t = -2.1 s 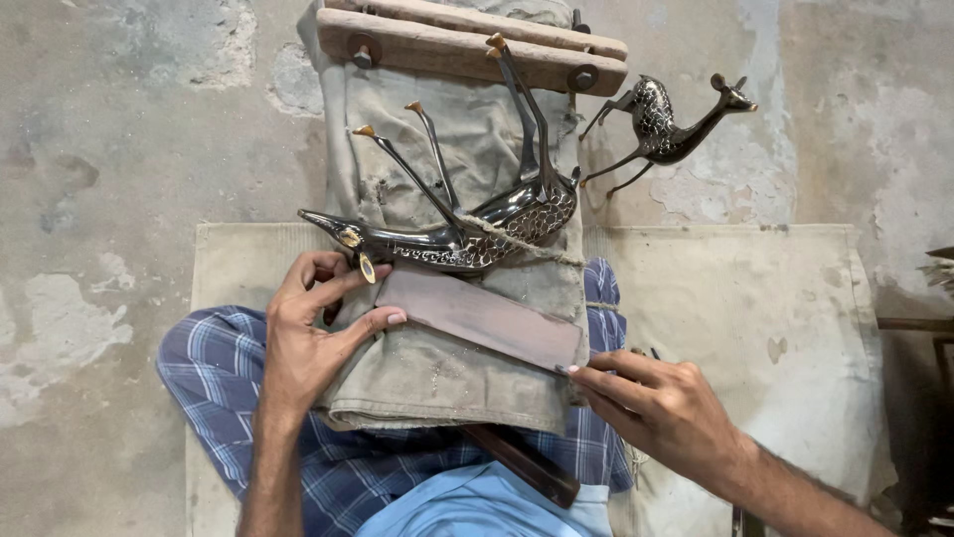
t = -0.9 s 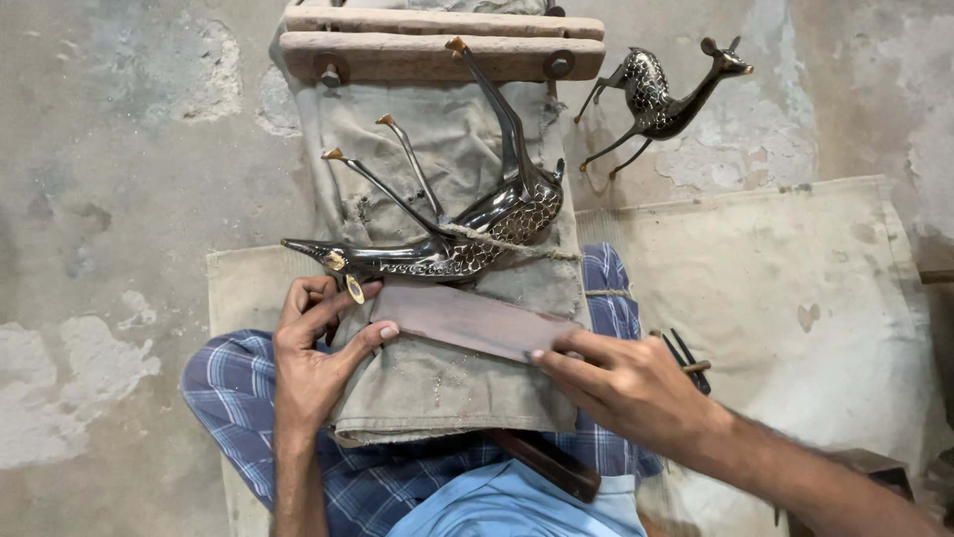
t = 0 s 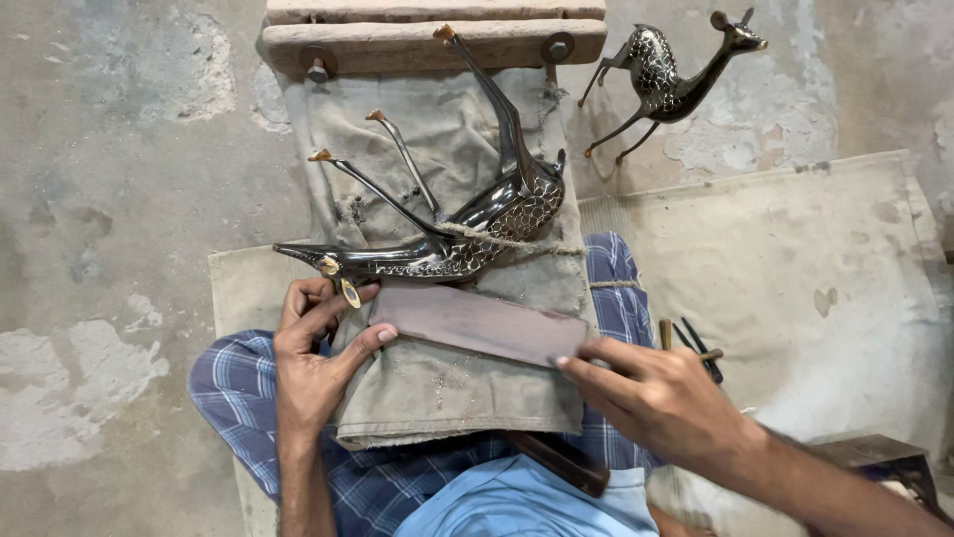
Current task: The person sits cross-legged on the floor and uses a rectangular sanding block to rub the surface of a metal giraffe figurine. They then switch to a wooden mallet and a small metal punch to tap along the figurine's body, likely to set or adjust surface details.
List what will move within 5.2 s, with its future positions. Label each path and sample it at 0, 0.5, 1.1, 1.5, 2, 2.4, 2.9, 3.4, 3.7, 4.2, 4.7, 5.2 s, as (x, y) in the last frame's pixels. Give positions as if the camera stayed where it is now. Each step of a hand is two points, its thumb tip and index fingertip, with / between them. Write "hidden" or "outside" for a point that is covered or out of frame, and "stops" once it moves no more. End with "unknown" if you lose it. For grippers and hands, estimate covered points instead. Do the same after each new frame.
small metal engraving chisel: (572, 364) (582, 370) (522, 345) (536, 348) (513, 340) (526, 348) (518, 346) (534, 352) (525, 348) (515, 346) (518, 346) (532, 353)
right hand: (577, 388)/(561, 361) (582, 385)/(569, 363) (538, 370)/(524, 349) (552, 370)/(534, 346) (531, 364)/(515, 342) (535, 369)/(521, 348) (531, 367)/(516, 345) (538, 365)/(522, 351) (541, 375)/(524, 350) (535, 370)/(519, 347) (532, 367)/(517, 349) (537, 371)/(525, 352)

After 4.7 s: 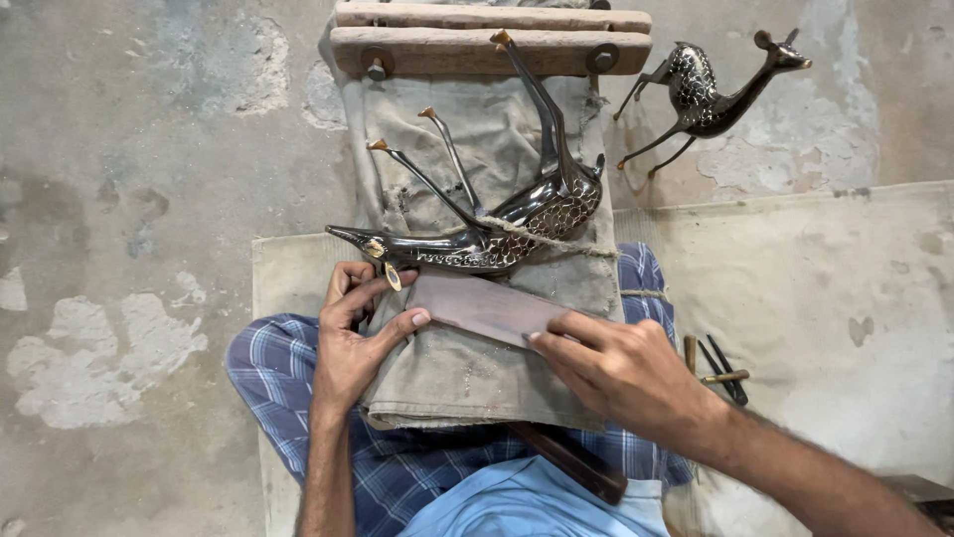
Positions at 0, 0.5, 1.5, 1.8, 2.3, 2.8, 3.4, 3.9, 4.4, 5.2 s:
small metal engraving chisel: (544, 342) (558, 349) (594, 365) (537, 341) (547, 345) (570, 354) (600, 367) (562, 384) (556, 379) (550, 384)
left hand: (428, 320)/(410, 276) (426, 323)/(409, 279) (425, 321)/(405, 278) (423, 322)/(405, 279) (425, 323)/(408, 280) (422, 320)/(404, 277) (435, 367)/(433, 348) (525, 379)/(525, 364) (528, 377)/(530, 358) (522, 373)/(522, 357)
right hand: (557, 362)/(543, 344) (562, 366)/(551, 347) (594, 381)/(584, 360) (550, 365)/(538, 343) (553, 362)/(541, 342) (574, 372)/(562, 350) (562, 366)/(557, 341) (551, 397)/(546, 370) (564, 391)/(545, 366) (561, 393)/(539, 371)

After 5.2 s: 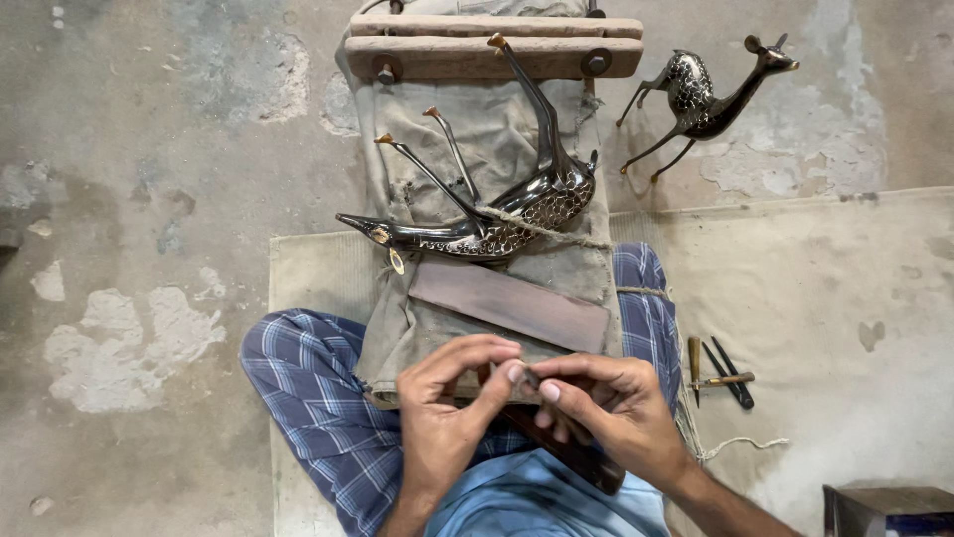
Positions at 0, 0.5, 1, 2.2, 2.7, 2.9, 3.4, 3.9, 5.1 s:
small metal engraving chisel: (543, 379) (615, 368) (611, 363) (570, 344) (554, 338) (611, 365) (612, 363) (596, 355) (608, 362)
left hand: (514, 366)/(515, 350) (413, 303)/(385, 262) (413, 300)/(390, 260) stops
right hand: (554, 390)/(534, 368) (598, 370)/(590, 350) (601, 370)/(594, 352) (557, 351)/(554, 336) (545, 346)/(541, 328) (592, 368)/(589, 349) (591, 364)/(590, 348) (578, 358)/(576, 340) (591, 369)/(588, 350)

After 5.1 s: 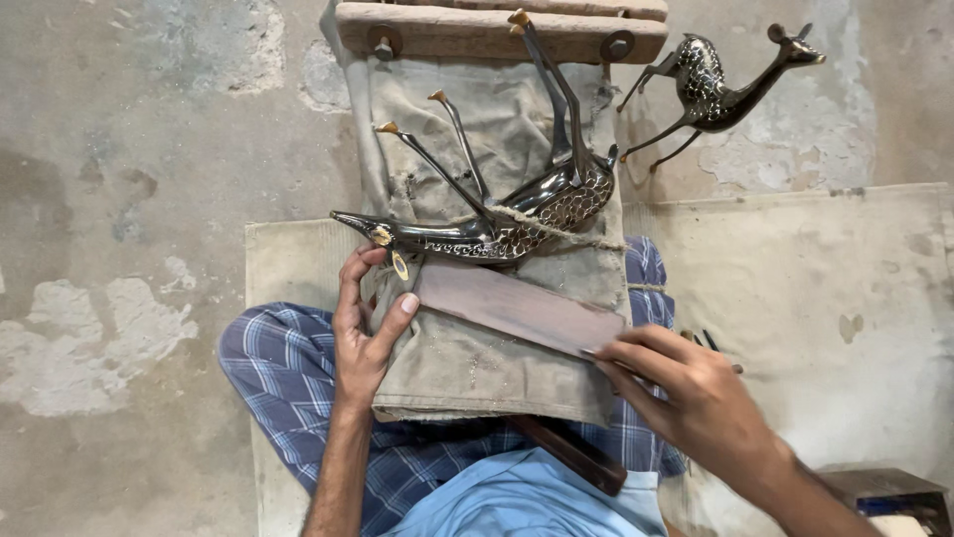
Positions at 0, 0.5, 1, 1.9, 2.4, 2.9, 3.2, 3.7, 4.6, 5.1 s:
small metal engraving chisel: (619, 367) (624, 371) (619, 365) (619, 365) (601, 356) (574, 345) (622, 369) (622, 367) (626, 367) (610, 363)
right hand: (600, 373)/(597, 354) (602, 372)/(601, 354) (602, 370)/(598, 351) (598, 367)/(597, 350) (579, 358)/(579, 341) (560, 349)/(558, 333) (599, 368)/(596, 350) (600, 368)/(598, 352) (604, 367)/(603, 348) (588, 362)/(586, 345)

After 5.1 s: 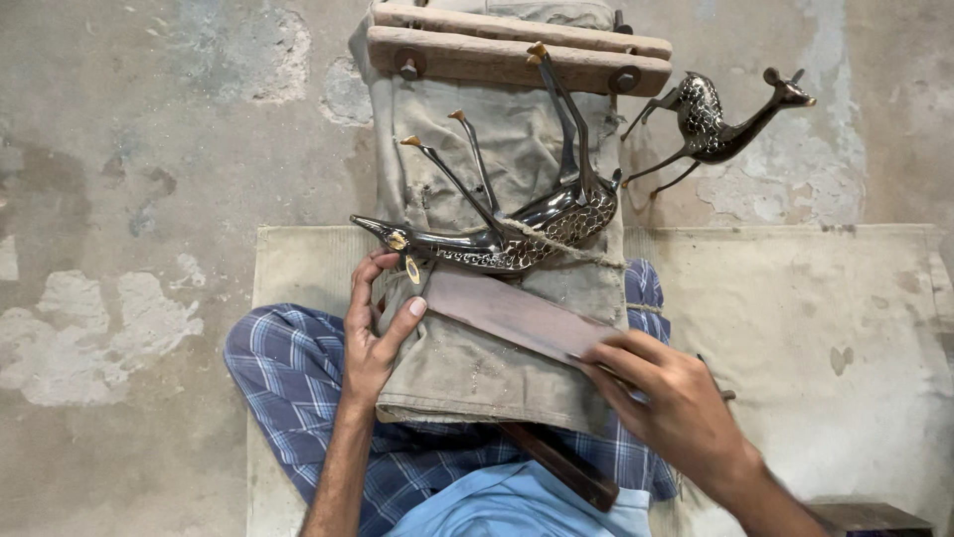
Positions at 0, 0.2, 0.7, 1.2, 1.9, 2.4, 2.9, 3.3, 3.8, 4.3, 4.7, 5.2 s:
small metal engraving chisel: (608, 374) (567, 356) (582, 364) (608, 376) (570, 355) (557, 348) (555, 346) (545, 342) (649, 309) (585, 397) (565, 405) (552, 401)
left hand: (420, 306)/(398, 262) (418, 306)/(395, 261) (419, 305)/(396, 262) (418, 303)/(395, 259) (419, 303)/(397, 261) (420, 303)/(397, 260) (415, 304)/(392, 259) (417, 302)/(395, 258) (406, 304)/(381, 261) (523, 396)/(528, 377) (532, 398)/(539, 378) (534, 393)/(538, 375)
right hand: (587, 374)/(585, 357) (558, 362)/(554, 345) (566, 365)/(564, 351) (590, 376)/(588, 359) (557, 360)/(555, 346) (547, 352)/(545, 338) (545, 350)/(544, 335) (539, 351)/(536, 334) (636, 322)/(630, 303) (570, 414)/(569, 386) (552, 416)/(549, 388) (552, 414)/(542, 384)

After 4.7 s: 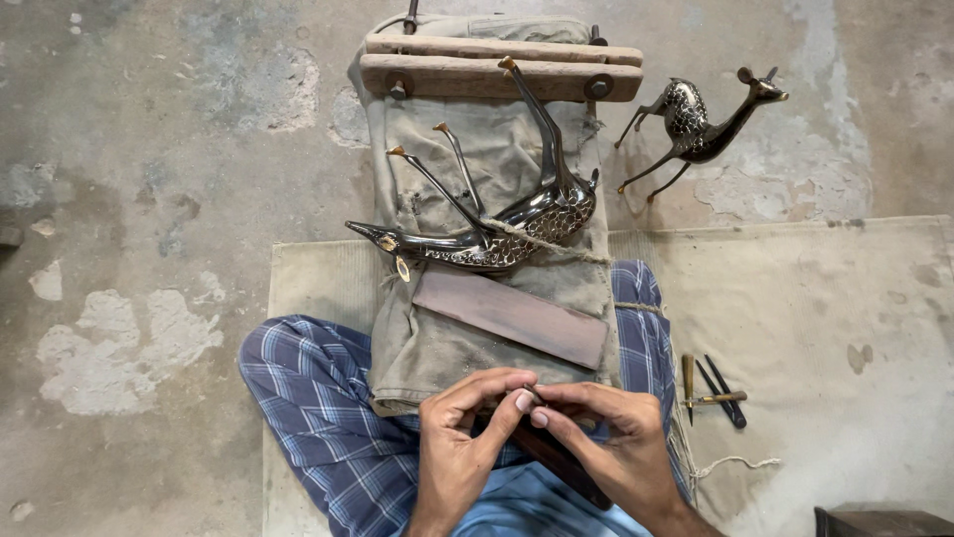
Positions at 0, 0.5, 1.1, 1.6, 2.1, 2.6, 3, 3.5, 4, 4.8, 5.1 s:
small metal engraving chisel: (555, 404) (543, 401) (545, 402) (603, 364) (605, 363) (572, 350) (546, 343) (555, 346) (577, 355) (532, 333) (596, 365)
left hand: (521, 396)/(529, 378) (523, 392)/(528, 375) (519, 392)/(523, 377) (408, 316)/(381, 286) (400, 313)/(391, 296) (406, 311)/(397, 298) stops
right hand: (544, 416)/(541, 388) (544, 414)/(535, 385) (544, 421)/(541, 389) (603, 378)/(594, 360) (602, 374)/(595, 357) (573, 363)/(568, 346) (549, 355)/(543, 341) (557, 357)/(555, 345) (573, 364)/(569, 351) (535, 348)/(533, 333) (584, 369)/(578, 354)

